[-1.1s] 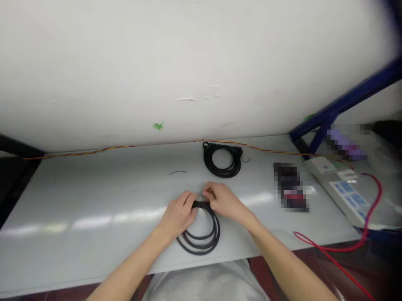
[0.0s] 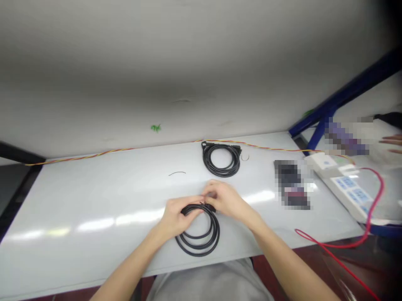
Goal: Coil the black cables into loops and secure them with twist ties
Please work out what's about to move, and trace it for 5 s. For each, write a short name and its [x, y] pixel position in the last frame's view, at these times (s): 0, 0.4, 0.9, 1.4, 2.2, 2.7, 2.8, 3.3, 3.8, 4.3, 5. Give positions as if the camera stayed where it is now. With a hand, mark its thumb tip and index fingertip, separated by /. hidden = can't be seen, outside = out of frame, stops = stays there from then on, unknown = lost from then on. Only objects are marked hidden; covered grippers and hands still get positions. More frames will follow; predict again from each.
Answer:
coiled black cable: [198, 229] [199, 227] [197, 228] [197, 227] [197, 222] [197, 220] [197, 220] [197, 220] [199, 218] [202, 216] [203, 217]
left hand: [202, 211]/[204, 200] [201, 209]/[204, 197] [199, 208]/[205, 208] [201, 205]/[204, 205] [198, 199]/[201, 197] [194, 198]/[198, 197] [194, 198]/[199, 197] [193, 198]/[199, 197] [193, 240]/[197, 232] [191, 230]/[196, 211] [186, 209]/[187, 201]
right hand: [206, 198]/[202, 202] [205, 211]/[197, 197] [206, 211]/[203, 196] [205, 206]/[202, 203] [205, 204]/[197, 204] [201, 201]/[198, 201] [202, 200]/[198, 200] [201, 199]/[199, 201] [205, 202]/[203, 204] [211, 202]/[205, 194] [193, 201]/[187, 196]

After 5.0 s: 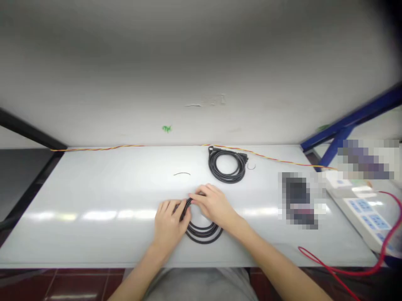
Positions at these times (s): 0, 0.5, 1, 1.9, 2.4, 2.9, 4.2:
black twist tie: [182, 173] [182, 173] [187, 189] [185, 198] stops
right hand: [194, 201]/[190, 196] [191, 177]/[188, 173] [194, 192]/[192, 184] [193, 208]/[190, 204] [193, 208]/[191, 210] [193, 196]/[192, 200] [198, 209]/[189, 197]

